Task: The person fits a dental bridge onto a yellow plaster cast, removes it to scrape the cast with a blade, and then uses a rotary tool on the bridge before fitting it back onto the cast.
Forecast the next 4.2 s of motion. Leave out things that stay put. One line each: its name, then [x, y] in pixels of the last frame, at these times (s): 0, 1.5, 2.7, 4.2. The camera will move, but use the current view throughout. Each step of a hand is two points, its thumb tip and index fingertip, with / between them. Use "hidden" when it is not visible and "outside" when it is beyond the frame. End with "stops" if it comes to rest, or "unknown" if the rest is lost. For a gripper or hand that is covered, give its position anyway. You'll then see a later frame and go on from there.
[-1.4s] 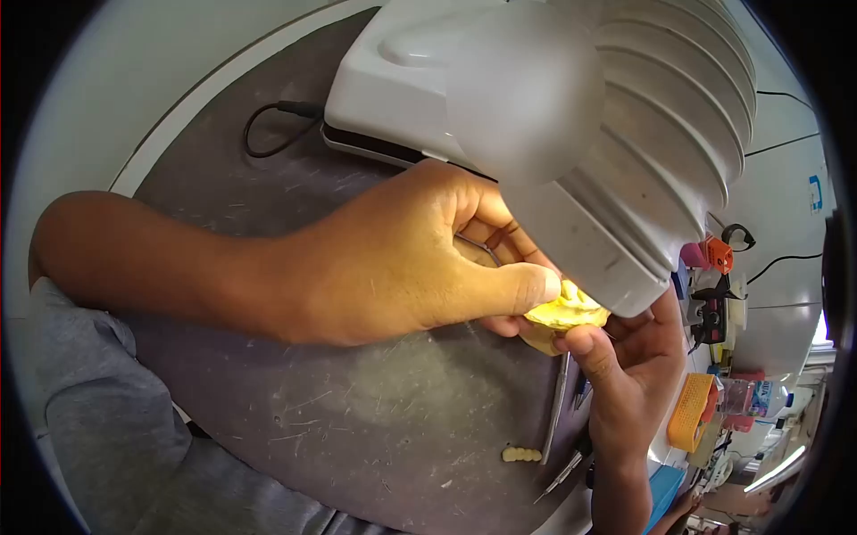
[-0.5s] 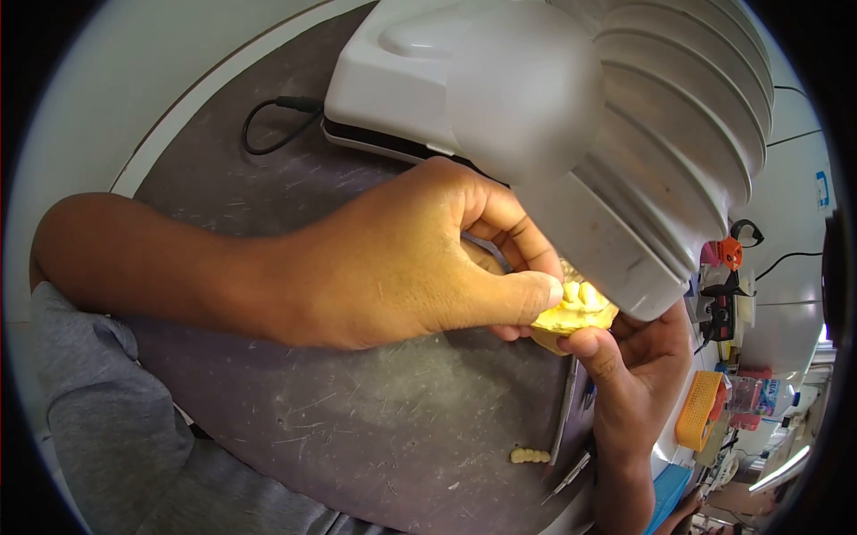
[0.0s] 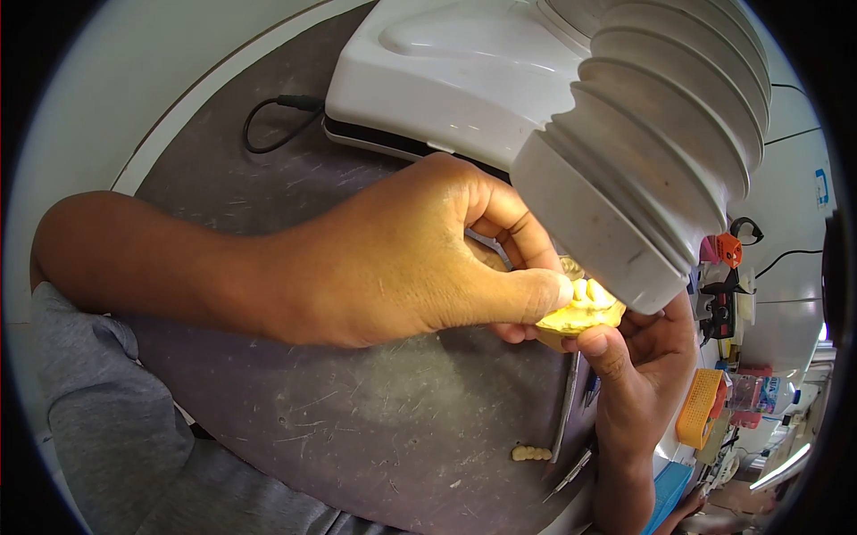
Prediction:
yellow plaster dental cast with fitted teeth: [581, 313] [588, 312] [574, 342] [568, 340]
left hand: [552, 319]/[547, 277] [547, 313]/[556, 232] [559, 320]/[584, 275] [545, 319]/[572, 233]
right hand: [579, 333]/[613, 255] [565, 334]/[630, 256] [521, 384]/[601, 380] [534, 374]/[555, 383]

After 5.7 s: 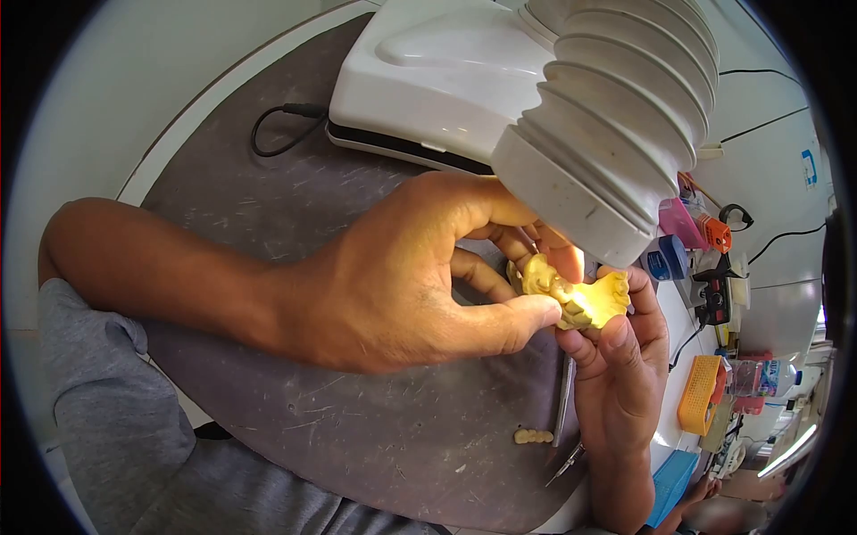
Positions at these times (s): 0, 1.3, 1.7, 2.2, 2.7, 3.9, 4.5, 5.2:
yellow plaster dental cast with fitted teeth: [576, 296] [571, 299] [570, 300] [569, 301] [564, 311] [547, 359] stops
left hand: [536, 330]/[581, 242] [528, 327]/[564, 224] [530, 324]/[571, 220] [529, 325]/[570, 233] [525, 331]/[576, 273] [508, 367]/[535, 360] [507, 369]/[542, 356] [537, 382]/[561, 315]
right hand: [612, 322]/[606, 267] [544, 345]/[595, 288] [547, 348]/[594, 289] [546, 349]/[591, 290] [543, 349]/[586, 306] [525, 372]/[561, 355] [523, 370]/[561, 355] [587, 359]/[597, 329]

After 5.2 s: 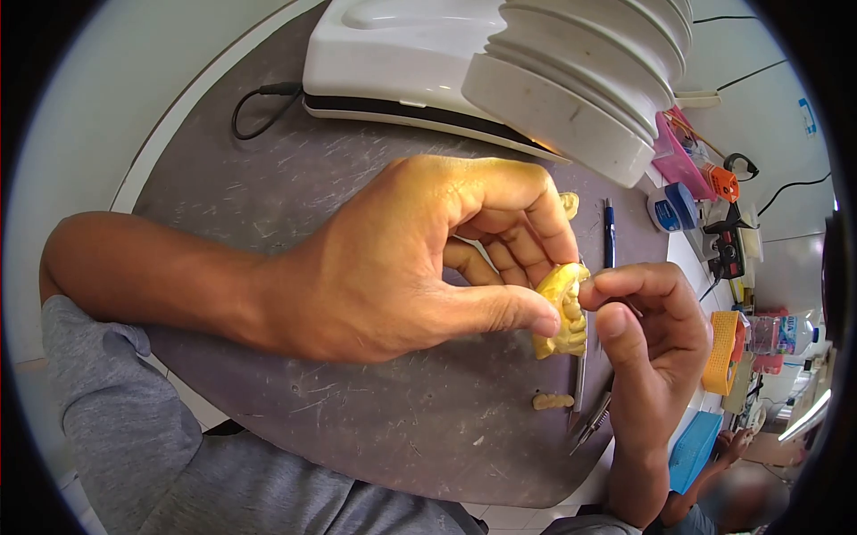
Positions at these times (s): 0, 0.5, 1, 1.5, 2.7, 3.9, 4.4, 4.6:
yellow plaster dental cast with fitted teeth: [561, 310] [559, 312] [559, 312] [557, 315] [550, 309] [561, 325] [706, 375] [759, 415]
left hand: [548, 336]/[568, 262] [550, 340]/[566, 264] [551, 334]/[565, 262] [554, 336]/[565, 266] [545, 331]/[562, 261] [520, 353]/[561, 314] [515, 321]/[553, 186] [515, 289]/[541, 207]
right hand: [601, 309]/[609, 277] [597, 296]/[600, 288] [597, 287]/[595, 277] [584, 301]/[596, 288] [570, 303]/[564, 294] [550, 341]/[582, 326] [682, 397]/[707, 394] [750, 428]/[755, 422]

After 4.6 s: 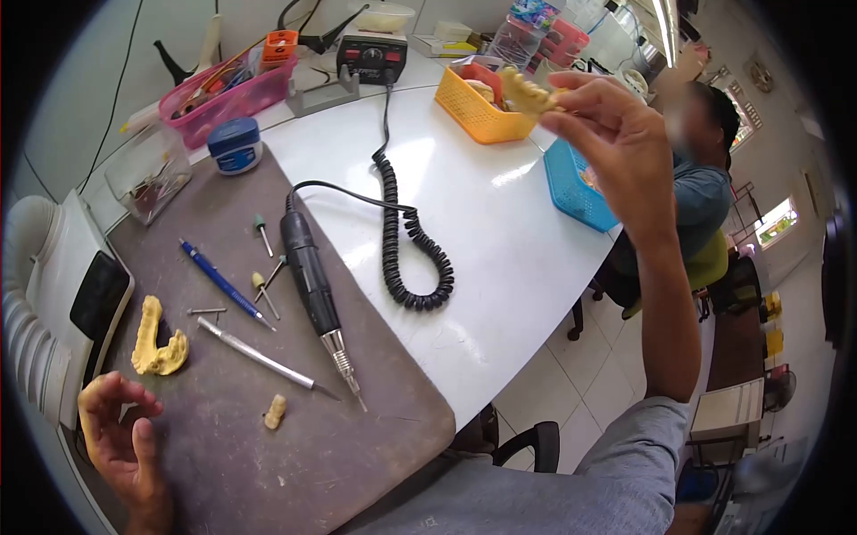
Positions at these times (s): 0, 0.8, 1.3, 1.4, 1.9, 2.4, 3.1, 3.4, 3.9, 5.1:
yellow plaster dental cast with fitted teeth: [528, 94] [583, 173] [591, 169] [591, 169] hidden hidden hidden hidden hidden hidden
ivory dental bridge: [274, 412] [274, 412] [274, 412] [274, 412] [274, 412] [274, 412] [274, 412] [274, 412] [266, 405] [178, 350]
left hand: [143, 421]/[116, 374] [125, 404]/[116, 372] [129, 404]/[125, 382] [131, 406]/[125, 384] [143, 420]/[134, 396] [187, 439]/[188, 424] [241, 489]/[232, 474] [169, 420]/[129, 372] [165, 375]/[132, 305] [155, 386]/[161, 311]
right hand: [548, 114]/[550, 100] [581, 164]/[583, 160] [596, 204]/[598, 191] [596, 197]/[597, 184] [579, 145]/[582, 126] [418, 319]/[417, 296] [374, 366]/[358, 352] [294, 415]/[264, 391] [282, 417]/[259, 390] [178, 367]/[181, 331]

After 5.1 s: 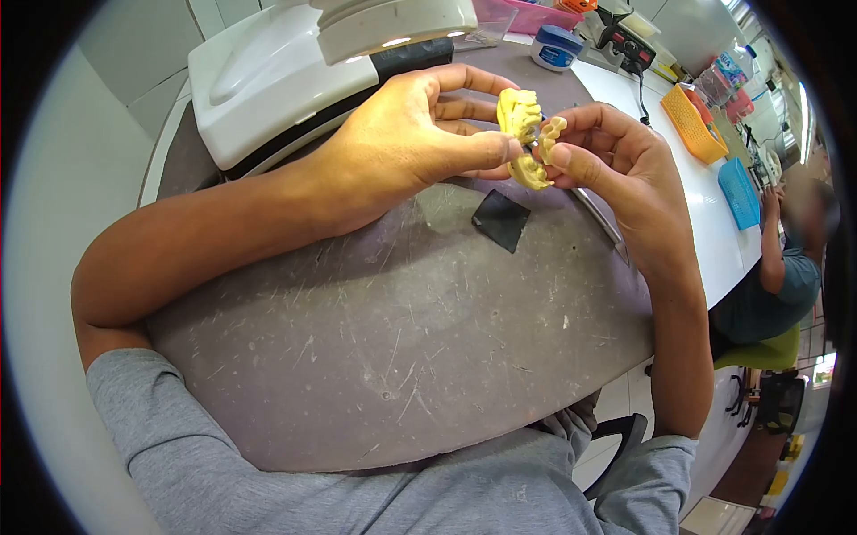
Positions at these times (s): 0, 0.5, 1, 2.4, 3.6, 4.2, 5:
ivory dental bridge: [549, 138] [547, 141] [542, 146] [540, 144] [538, 153] [540, 149] [530, 165]
left hand: [524, 145]/[516, 101] [532, 142]/[517, 101] [529, 144]/[517, 105] [526, 152]/[522, 111] [527, 156]/[521, 113] [526, 156]/[525, 114] [510, 156]/[509, 119]
right hand: [552, 149]/[546, 128] [547, 155]/[544, 135] [540, 159]/[538, 139] [539, 143]/[536, 130] [534, 166]/[535, 153] [540, 150]/[539, 140] [546, 187]/[550, 151]

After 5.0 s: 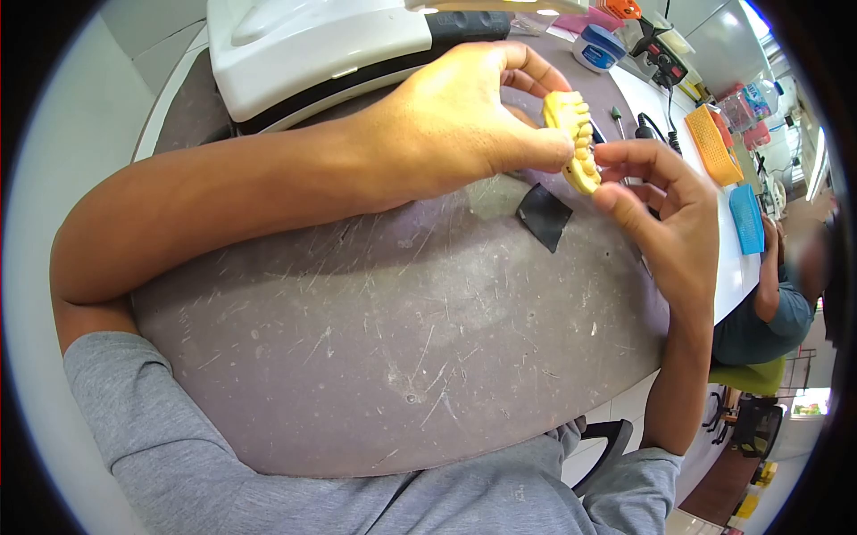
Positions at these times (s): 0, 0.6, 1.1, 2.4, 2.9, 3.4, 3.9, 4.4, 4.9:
yellow horseshoe-shaped plaster dental cast: [572, 139] [563, 170] [555, 159] [567, 208] [569, 210] [566, 222] [562, 237] [562, 237] [548, 213]
ivory dental bridge: [587, 165] [578, 178] [564, 165] [574, 215] [581, 223] [574, 228] [567, 233] [567, 233] hidden
black square of articulating paper: [544, 217] [544, 217] [543, 218] [618, 257] [612, 277] [656, 262] [626, 169] [616, 172] [615, 230]
left hand: [571, 152]/[563, 112] [558, 189]/[563, 146] [548, 176]/[538, 138] [564, 220]/[563, 186] [569, 221]/[553, 193] [567, 237]/[554, 207] [601, 193]/[546, 166] [584, 191]/[555, 150] [550, 229]/[549, 200]
right hand: [595, 190]/[600, 152] [582, 207]/[589, 163] [552, 253]/[573, 224] [636, 251]/[630, 243] [654, 289]/[621, 271] [661, 271]/[672, 250] [624, 161]/[626, 147] [636, 167]/[634, 155] [634, 234]/[625, 217]

